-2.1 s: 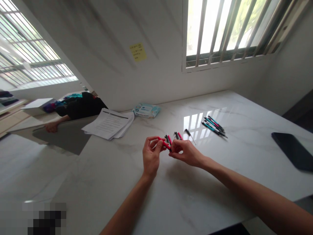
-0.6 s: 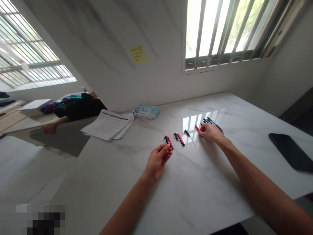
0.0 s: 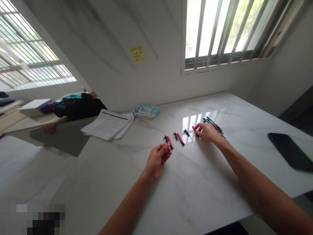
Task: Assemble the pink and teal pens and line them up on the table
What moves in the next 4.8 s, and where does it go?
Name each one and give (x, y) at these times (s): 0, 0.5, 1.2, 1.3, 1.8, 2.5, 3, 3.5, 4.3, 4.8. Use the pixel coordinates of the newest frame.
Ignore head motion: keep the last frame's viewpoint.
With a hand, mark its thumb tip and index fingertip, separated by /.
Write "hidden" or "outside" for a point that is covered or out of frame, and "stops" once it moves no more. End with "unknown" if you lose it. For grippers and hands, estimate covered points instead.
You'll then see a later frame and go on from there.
teal pen barrel: hidden hidden hidden hidden hidden hidden hidden (213, 123) (178, 136) (172, 150)
black pen grip: hidden hidden hidden hidden hidden hidden hidden hidden (188, 132) (178, 145)
left hand: (170, 145)/(170, 147) (171, 146)/(170, 147) (174, 147)/(173, 149) (175, 148)/(174, 149) (172, 146)/(171, 143) (170, 147)/(172, 146) (170, 147)/(171, 146) (170, 146)/(171, 146) (172, 149)/(170, 139) (176, 151)/(177, 149)
right hand: (195, 131)/(195, 130) (193, 135)/(191, 135) (181, 143)/(177, 139) (176, 148)/(174, 145) (180, 137)/(180, 136) (188, 133)/(185, 133) (199, 124)/(196, 124) (217, 123)/(216, 121) (186, 131)/(185, 126) (176, 138)/(184, 144)

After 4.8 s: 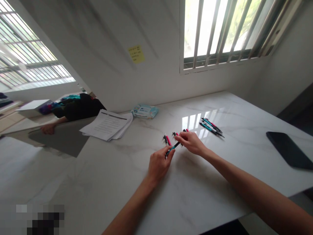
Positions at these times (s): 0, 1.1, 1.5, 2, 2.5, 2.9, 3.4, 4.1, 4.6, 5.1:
teal pen barrel: (171, 149) (167, 149) (168, 149) (159, 148) (160, 147) (168, 149) stops
black pen grip: (177, 144) (171, 143) (173, 144) (161, 138) (162, 138) (173, 145) (173, 140) (174, 142) (173, 144) (174, 141)
small metal pen tip: hidden (174, 140) (175, 140) (172, 146) (171, 155) stops
left hand: (174, 151)/(175, 149) (169, 145)/(173, 152) (170, 146)/(174, 152) (161, 141)/(164, 142) (163, 144)/(163, 143) (173, 149)/(174, 148) (170, 146)/(172, 152) stops
right hand: (174, 137)/(183, 144) (174, 142)/(173, 138) (175, 142)/(172, 136) (175, 150)/(171, 146) (173, 151)/(172, 149) (173, 139)/(183, 145) (174, 140)/(172, 134) stops

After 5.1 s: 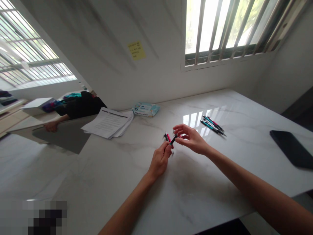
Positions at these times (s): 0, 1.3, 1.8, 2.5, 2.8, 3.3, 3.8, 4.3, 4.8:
teal pen barrel: (170, 146) (172, 145) (171, 145) (164, 140) (167, 142) (160, 144) (160, 144) (164, 141) (170, 145)
black pen grip: (174, 139) (177, 136) (185, 125) (174, 158) stops
thin pen refill: hidden (173, 142) (173, 139) (166, 133) (170, 135) (163, 135) (164, 135) (165, 134) (172, 140)
left hand: (171, 145)/(173, 150) (171, 145)/(176, 149) (173, 145)/(175, 147) (166, 141)/(169, 143) (168, 142)/(170, 145) (166, 143)/(165, 144) (167, 144)/(166, 144) (167, 141)/(167, 147) (172, 144)/(174, 150)
right hand: (176, 140)/(173, 131) (178, 137)/(175, 125) (185, 127)/(183, 117) (177, 151)/(173, 146) (173, 145)/(171, 143) (178, 167)/(165, 146) (178, 162)/(164, 148) (171, 149)/(168, 142) (174, 138)/(174, 140)

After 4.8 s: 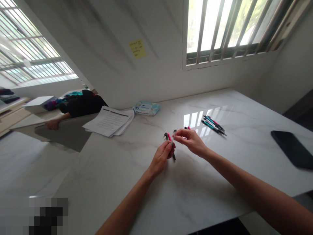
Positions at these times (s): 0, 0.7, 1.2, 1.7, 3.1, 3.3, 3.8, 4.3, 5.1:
teal pen barrel: (171, 144) (159, 144) (160, 146) (157, 147) (162, 146) (165, 146) (164, 144) (170, 144) (184, 151)
thin pen refill: (173, 138) (169, 143) (186, 160) (179, 162) (177, 165) stops
left hand: (173, 143)/(175, 149) (171, 142)/(169, 143) (165, 146)/(163, 149) (165, 148)/(164, 150) (166, 148)/(167, 146) (170, 148)/(170, 144) (161, 144)/(156, 141) (165, 149)/(164, 147) (164, 150)/(161, 149)
right hand: (175, 137)/(175, 139) (172, 147)/(172, 148) (181, 153)/(177, 152) (177, 148)/(175, 149) (172, 155)/(171, 151) (167, 160)/(169, 151) (170, 148)/(171, 147) (174, 140)/(174, 138) (186, 157)/(184, 156)

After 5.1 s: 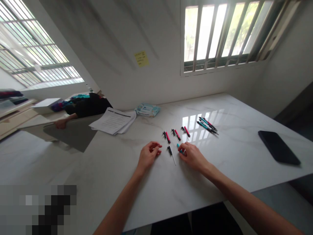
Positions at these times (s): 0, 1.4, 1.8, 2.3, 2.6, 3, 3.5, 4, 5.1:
teal pen barrel: (179, 148) (171, 149) (171, 149) (171, 149) (171, 149) (172, 153) stops
teal pen with black grip: (205, 127) (205, 127) (205, 127) (205, 127) (205, 127) (205, 127) (204, 127) (204, 126) (173, 137)
left hand: (161, 145)/(159, 145) (165, 149)/(164, 147) (165, 149)/(165, 146) (164, 154)/(168, 151) (164, 154)/(169, 151) (162, 155)/(168, 152) (161, 154)/(166, 153) (161, 153)/(166, 153) (171, 141)/(173, 136)
right hand: (181, 153)/(179, 152) (175, 156)/(172, 156) (174, 156)/(172, 156) (174, 156)/(172, 156) (174, 156)/(172, 155) (183, 143)/(181, 142) (210, 132)/(211, 132) (209, 127)/(209, 127) (179, 132)/(181, 139)

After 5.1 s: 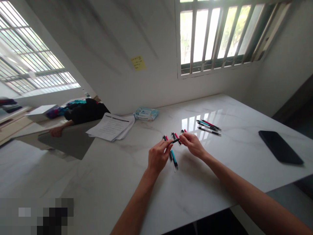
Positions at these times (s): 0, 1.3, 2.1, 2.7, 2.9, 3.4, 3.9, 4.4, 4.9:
teal pen with black grip: (174, 142) (175, 142) (169, 141) (173, 144) (173, 144) (171, 142) (156, 139) stops
left hand: (172, 145)/(174, 141) (172, 143)/(175, 146) (171, 142)/(171, 141) (175, 146)/(175, 146) (176, 146)/(174, 146) (174, 143)/(172, 144) (158, 137)/(160, 138) stops
right hand: (180, 136)/(182, 143) (182, 136)/(184, 133) (182, 147)/(176, 145) (178, 139)/(183, 145) (178, 138)/(183, 144) (176, 138)/(177, 139) (157, 134)/(154, 129) (159, 134)/(152, 127) (161, 135)/(152, 129)

